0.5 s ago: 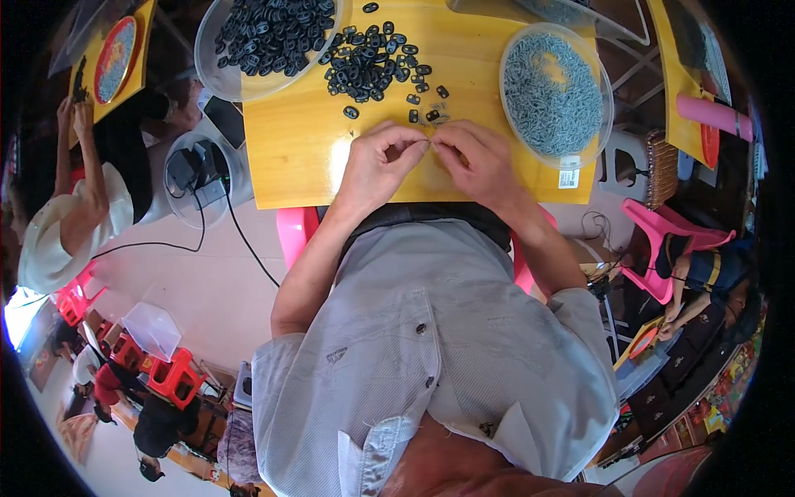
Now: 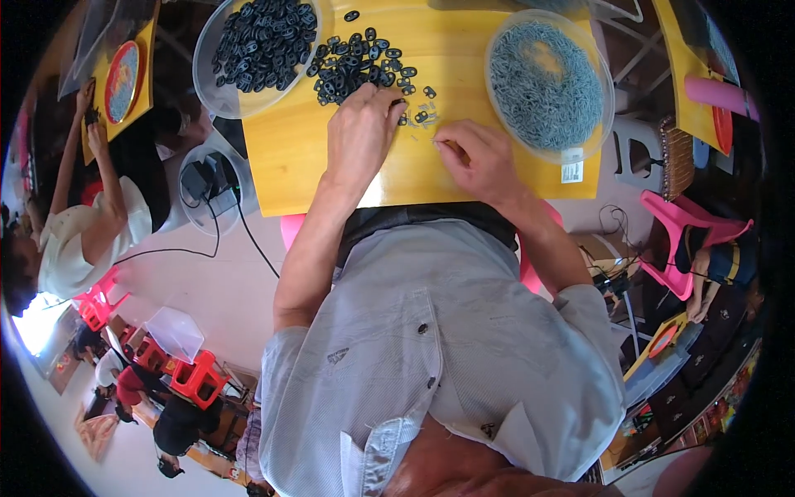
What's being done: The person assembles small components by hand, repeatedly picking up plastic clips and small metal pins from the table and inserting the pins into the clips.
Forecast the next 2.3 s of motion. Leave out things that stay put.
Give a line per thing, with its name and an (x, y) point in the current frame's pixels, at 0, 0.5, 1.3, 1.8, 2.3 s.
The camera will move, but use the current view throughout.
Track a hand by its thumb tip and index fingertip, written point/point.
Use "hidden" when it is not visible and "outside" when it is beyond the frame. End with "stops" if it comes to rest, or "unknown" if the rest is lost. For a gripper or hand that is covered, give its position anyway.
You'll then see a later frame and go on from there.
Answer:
black oval plastic clip: (400, 101) (405, 114) (413, 135) (417, 139) (417, 143)
left hand: (402, 106)/(398, 95) (389, 120)/(384, 109) (411, 139)/(408, 125) (414, 143)/(412, 133) (414, 149)/(412, 138)

